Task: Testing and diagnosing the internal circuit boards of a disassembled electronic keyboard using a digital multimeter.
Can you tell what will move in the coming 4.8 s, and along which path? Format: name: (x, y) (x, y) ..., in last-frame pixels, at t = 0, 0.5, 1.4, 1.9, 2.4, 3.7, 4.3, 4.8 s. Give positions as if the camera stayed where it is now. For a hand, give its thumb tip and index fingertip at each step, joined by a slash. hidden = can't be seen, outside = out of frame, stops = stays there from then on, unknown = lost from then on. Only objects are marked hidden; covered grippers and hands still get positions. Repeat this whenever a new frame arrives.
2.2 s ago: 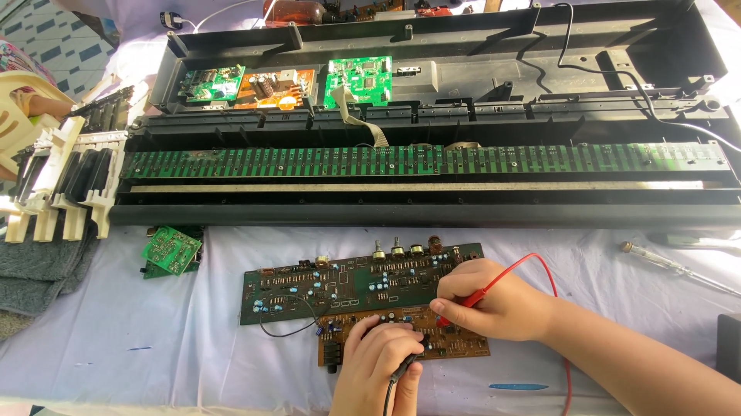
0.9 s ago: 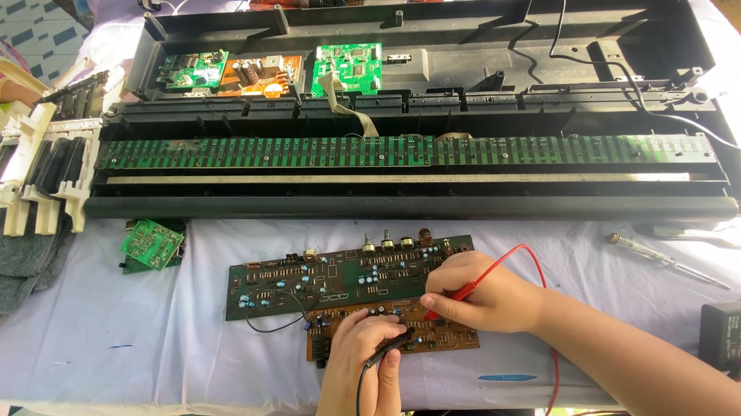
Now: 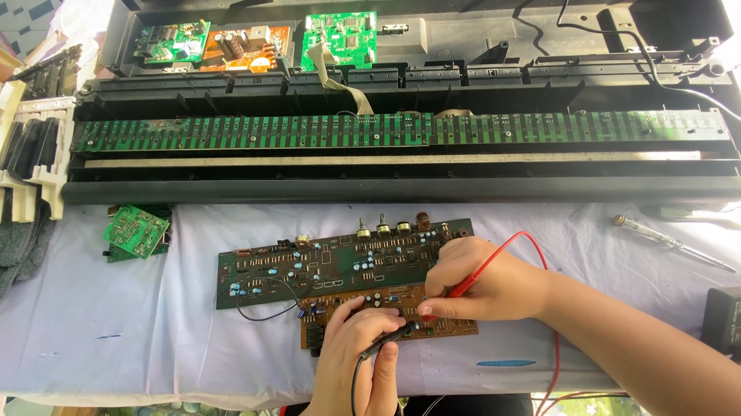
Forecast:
black multimeter probe: (388, 340) (388, 339) (391, 338) (392, 338) (393, 338) (393, 335) (408, 350) (413, 351)
left hand: (387, 339)/(399, 326) (388, 339)/(398, 327) (390, 337)/(398, 327) (390, 338)/(398, 329) (393, 339)/(400, 327) (386, 331)/(401, 332) (413, 352)/(421, 341) (418, 350)/(424, 342)
right hand: (421, 312)/(439, 316) (420, 307)/(445, 307) (419, 305)/(443, 308) (420, 298)/(451, 304) (422, 290)/(467, 293) stops

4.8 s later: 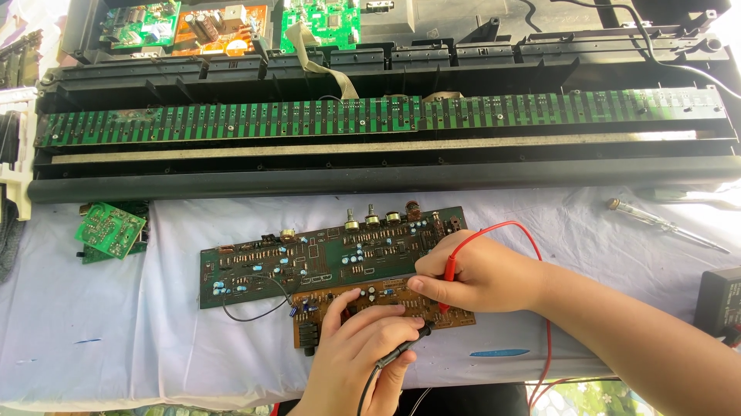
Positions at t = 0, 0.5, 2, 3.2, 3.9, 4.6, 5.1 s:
left hand: (408, 346)/(414, 337) (401, 341)/(408, 332) (398, 342)/(401, 333) stops

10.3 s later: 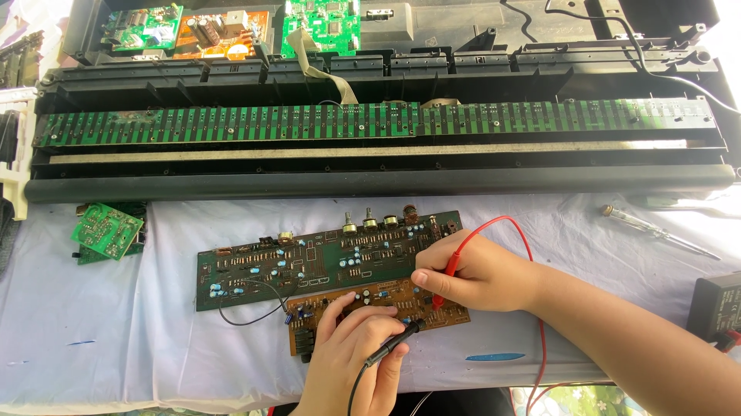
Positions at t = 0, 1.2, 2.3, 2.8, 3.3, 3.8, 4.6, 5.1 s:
black multimeter probe: (394, 342) (394, 342) (368, 360) (386, 344) (386, 342) (386, 343) (381, 342) (379, 344)
left hand: (398, 342)/(398, 332) (398, 341)/(398, 333) (368, 364)/(376, 346) (394, 341)/(389, 334) (393, 341)/(389, 332) (392, 341)/(388, 333) (386, 342)/(385, 333) (383, 342)/(381, 334)
right hand: (414, 276)/(452, 285) (412, 281)/(452, 286) (422, 261)/(457, 282) (411, 270)/(433, 283) (411, 270)/(436, 285) (411, 276)/(435, 289) (409, 289)/(421, 298) (407, 293)/(421, 299)

